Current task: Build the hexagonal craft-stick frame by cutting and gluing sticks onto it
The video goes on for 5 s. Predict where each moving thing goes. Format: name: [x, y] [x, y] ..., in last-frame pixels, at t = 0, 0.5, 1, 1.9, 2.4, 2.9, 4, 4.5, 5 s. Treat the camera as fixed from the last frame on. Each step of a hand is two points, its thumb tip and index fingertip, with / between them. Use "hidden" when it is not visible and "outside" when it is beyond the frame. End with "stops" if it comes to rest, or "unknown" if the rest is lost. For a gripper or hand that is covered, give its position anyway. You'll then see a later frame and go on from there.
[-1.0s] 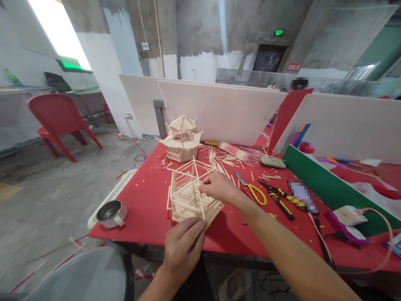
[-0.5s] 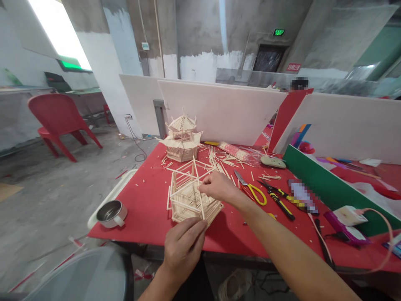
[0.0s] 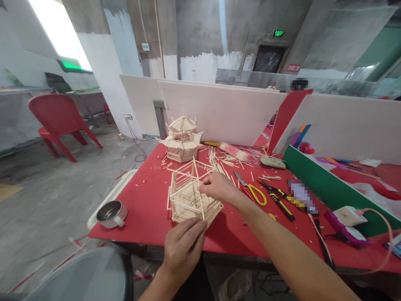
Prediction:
hexagonal craft-stick frame: [190, 196] [190, 196] [190, 196] [190, 196] [191, 200] [189, 202] [198, 206] stops
left hand: [200, 229]/[206, 224] [200, 228]/[207, 225] [201, 229]/[207, 224] [173, 238]/[164, 230] [174, 228]/[164, 216] [155, 230]/[161, 221] [157, 220]/[160, 210] [162, 220]/[162, 210] [162, 222]/[162, 211]
right hand: [202, 190]/[208, 196] [202, 190]/[209, 196] [202, 189]/[209, 196] [229, 218]/[230, 202] unknown

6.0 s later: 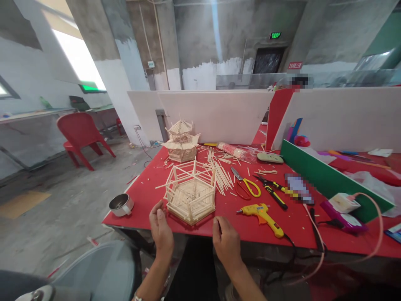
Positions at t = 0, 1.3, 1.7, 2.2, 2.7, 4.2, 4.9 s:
thin wooden stick: hidden [228, 169] [214, 221] [191, 229] [187, 222] [186, 210] [187, 208]
left hand: [159, 211]/[161, 204] [158, 237]/[165, 225] [206, 222]/[209, 222] [192, 219]/[193, 225] [190, 212]/[190, 219] [187, 205]/[187, 213] [187, 204]/[187, 213]
right hand: [216, 221]/[213, 224] [232, 184]/[233, 184] [212, 249]/[214, 253] [196, 251]/[194, 265] [190, 242]/[188, 260] [177, 233]/[174, 253] [177, 231]/[174, 252]

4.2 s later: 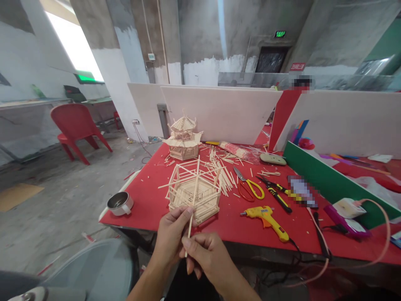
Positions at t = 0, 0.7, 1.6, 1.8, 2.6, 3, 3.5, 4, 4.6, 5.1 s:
left hand: [194, 207]/[193, 215] [193, 206]/[192, 215] [193, 210]/[195, 216] [193, 210]/[194, 217] [192, 210]/[194, 217] [192, 210]/[193, 217] [193, 209]/[195, 216] [192, 213]/[194, 220] stops

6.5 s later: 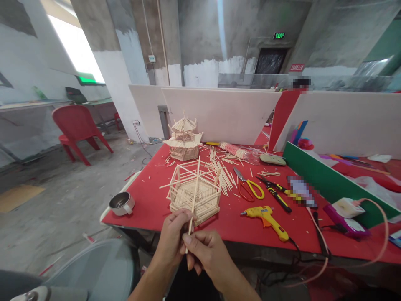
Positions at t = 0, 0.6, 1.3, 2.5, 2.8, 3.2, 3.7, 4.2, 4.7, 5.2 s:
thin wooden stick: [193, 211] [193, 211] [193, 211] [193, 210] [194, 215] [220, 216] [238, 207] [236, 199] [230, 204] [236, 214]
black and yellow pliers: [276, 190] [276, 190] [276, 190] [276, 190] [276, 190] [276, 190] [274, 186] [265, 207] [250, 242] [240, 237]
left hand: [192, 214]/[193, 221] [192, 214]/[192, 222] [192, 214]/[193, 220] [193, 214]/[192, 222] [195, 215]/[194, 222] [221, 223]/[220, 229] [240, 213]/[237, 219] [236, 207]/[234, 212] [235, 212]/[231, 215] [231, 221]/[230, 234]
right hand: [184, 234]/[180, 257] [184, 234]/[180, 257] [184, 234]/[179, 256] [184, 237]/[179, 258] [194, 243]/[186, 263] [257, 224]/[253, 233] [277, 197]/[283, 188] unknown

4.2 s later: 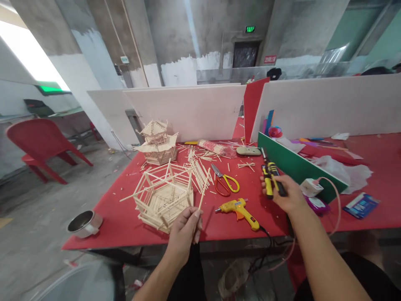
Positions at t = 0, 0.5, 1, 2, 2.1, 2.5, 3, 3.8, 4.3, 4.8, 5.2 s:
thin wooden stick: [201, 203] [191, 211] [195, 221] [193, 223] [193, 222] [192, 229] [196, 225] [220, 214] [164, 231] [133, 237] [146, 205]
black and yellow pliers: [236, 204] [218, 244] [208, 241] [207, 243] [207, 243] [212, 257] [227, 236] [250, 195] [242, 188] [246, 189] [246, 189]
yellow hot glue gun: [239, 208] [239, 208] [239, 208] [239, 208] [239, 208] [239, 208] [239, 208] [239, 208] [239, 208] [237, 210] [229, 198]
left hand: [199, 211]/[201, 216] [193, 219]/[193, 222] [188, 230]/[188, 243] [188, 228]/[183, 245] [188, 228]/[184, 244] [188, 232]/[188, 243] [201, 219]/[201, 230] [221, 199]/[226, 193] [164, 226]/[173, 222] [140, 226]/[133, 242] [146, 208]/[138, 222]

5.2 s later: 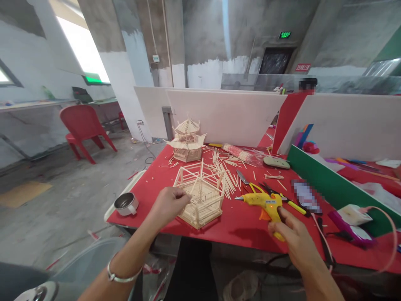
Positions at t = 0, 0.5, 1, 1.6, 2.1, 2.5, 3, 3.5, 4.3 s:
thin wooden stick: [190, 194] [192, 193] [190, 192] [191, 192] [192, 192] [194, 191] [194, 190] [195, 189] [198, 189]
yellow hot glue gun: [268, 203] [230, 175] [224, 172] [223, 172] [223, 172] [224, 172] [230, 194] [225, 197] [226, 198]
left hand: [190, 197]/[184, 208] [190, 196]/[188, 204] [188, 197]/[186, 203] [187, 195]/[184, 203] [189, 195]/[184, 202] [191, 194]/[185, 201] [191, 193]/[185, 201] [194, 192]/[188, 200] [196, 192]/[185, 198]
right hand: [268, 218]/[265, 213] [229, 186]/[237, 181] [226, 182]/[231, 175] [227, 182]/[231, 175] [228, 181]/[230, 175] [225, 180]/[231, 174] [231, 202]/[236, 196] [232, 206]/[233, 199] [233, 207]/[233, 200]

